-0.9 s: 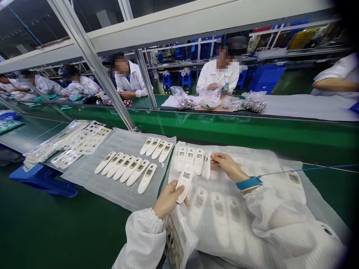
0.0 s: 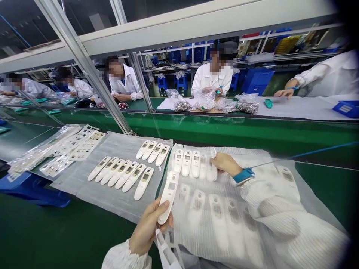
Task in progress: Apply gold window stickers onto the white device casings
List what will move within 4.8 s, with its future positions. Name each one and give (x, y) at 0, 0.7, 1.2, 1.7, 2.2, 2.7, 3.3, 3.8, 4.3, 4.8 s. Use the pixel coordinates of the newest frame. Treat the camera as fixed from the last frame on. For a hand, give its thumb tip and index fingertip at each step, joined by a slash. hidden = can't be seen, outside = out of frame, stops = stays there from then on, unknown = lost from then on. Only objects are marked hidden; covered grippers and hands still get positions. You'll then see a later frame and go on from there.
white device casing: (168, 197) (154, 204) (157, 205) (185, 187) (219, 169) (217, 166) stops
sheet of gold window stickers: (167, 253) (155, 262) (157, 265) outside (202, 222) (194, 215) (204, 209) (207, 216) (209, 218) (205, 205)
gold window sticker: hidden hidden hidden hidden hidden hidden hidden hidden (216, 194) (219, 179)
left hand: (169, 198)/(171, 207) (158, 204)/(162, 211) (159, 208)/(163, 217) (187, 198)/(184, 216) (180, 179)/(181, 181) (193, 174)/(189, 170) (192, 183)/(189, 184) (206, 209)/(203, 191) (211, 186)/(211, 197) (207, 182)/(207, 189)
right hand: (208, 160)/(214, 164) (203, 162)/(208, 162) (203, 160)/(206, 160) (186, 175)/(176, 187) (214, 163)/(215, 162) (202, 198)/(197, 180) (208, 195)/(208, 193) (212, 200)/(212, 204) (223, 189)/(219, 187) (228, 176)/(227, 179)

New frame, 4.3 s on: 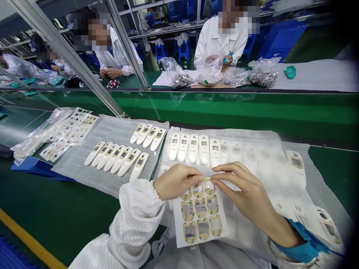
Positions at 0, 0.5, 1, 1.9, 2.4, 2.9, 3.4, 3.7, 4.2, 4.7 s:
sheet of gold window stickers: (199, 211) (197, 193) (211, 189) (211, 189) (214, 186) (217, 183) (213, 183) (205, 182) (199, 184) (196, 180)
gold window sticker: (209, 187) (214, 173) (216, 146) (216, 146) (216, 147) (216, 149) (215, 148) stops
left hand: (204, 178)/(203, 187) (202, 169)/(202, 176) (212, 166)/(211, 170) (212, 166)/(209, 171) (214, 163)/(212, 166) (215, 156)/(212, 157) (212, 155)/(211, 160) (200, 157)/(201, 161) (197, 161)/(197, 165) (195, 159)/(195, 164)
right hand: (217, 181)/(213, 179) (225, 166)/(224, 169) (218, 138)/(219, 144) (217, 139)/(218, 143) (217, 141)/(217, 144) (219, 143)/(217, 146) (223, 144)/(218, 146) (203, 162)/(202, 158) (201, 161)/(198, 160) (200, 165)/(196, 164)

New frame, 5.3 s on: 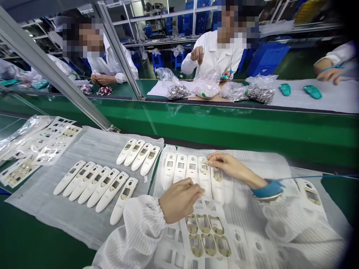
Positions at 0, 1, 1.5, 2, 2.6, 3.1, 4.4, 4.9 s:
sheet of gold window stickers: (206, 232) (207, 227) (207, 228) (210, 223) (210, 223) (210, 224) (209, 228) (209, 228)
left hand: (199, 193)/(205, 194) (201, 192)/(208, 180) (200, 192)/(208, 181) (201, 188)/(208, 179) (201, 189)/(208, 180) (201, 189)/(208, 179) (201, 192)/(206, 189) (202, 192)/(210, 183)

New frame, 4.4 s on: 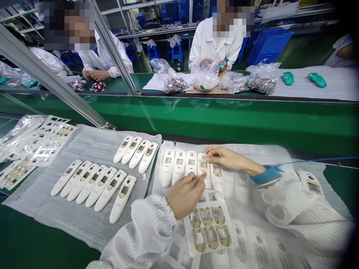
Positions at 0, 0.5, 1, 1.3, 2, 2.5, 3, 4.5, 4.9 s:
sheet of gold window stickers: (209, 225) (209, 225) (209, 225) (211, 214) (212, 219) (214, 204) (214, 196) (214, 204) (214, 202)
left hand: (201, 189)/(205, 185) (201, 189)/(209, 179) (201, 189)/(206, 184) (200, 178)/(201, 181) (198, 190)/(201, 192) (198, 189)/(202, 195) stops

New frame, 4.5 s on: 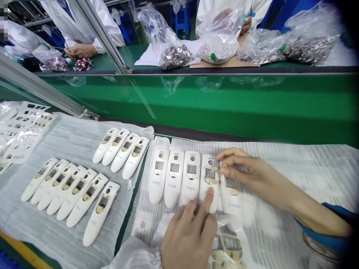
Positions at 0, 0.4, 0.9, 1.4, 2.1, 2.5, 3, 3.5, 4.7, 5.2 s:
left hand: (200, 219)/(206, 224) (201, 216)/(206, 225) (200, 216)/(206, 225) (200, 218)/(206, 226) (199, 217)/(205, 224) (200, 217)/(207, 225) (199, 217)/(206, 226) (201, 215)/(207, 223) (201, 207)/(206, 217) (202, 207)/(206, 215)

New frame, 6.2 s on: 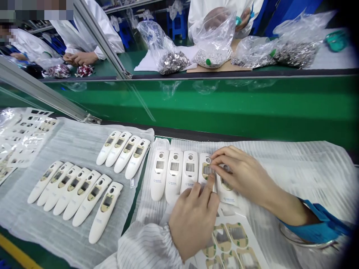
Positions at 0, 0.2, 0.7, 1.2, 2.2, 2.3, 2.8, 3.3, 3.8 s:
sheet of gold window stickers: (227, 242) (229, 245) (231, 255) (231, 253) (226, 251) (226, 252) (225, 249) outside outside
left hand: (206, 202)/(211, 201) (206, 201)/(210, 200) (203, 201)/(209, 199) (204, 200)/(209, 199) (205, 199)/(208, 199) (205, 199)/(208, 198) (204, 199)/(210, 195) outside/(169, 238) outside
right hand: (215, 165)/(214, 168) (218, 167)/(214, 170) (221, 176)/(210, 167) (223, 178)/(207, 169) (222, 179)/(207, 171) (220, 180)/(206, 171) (216, 176)/(205, 171) outside outside

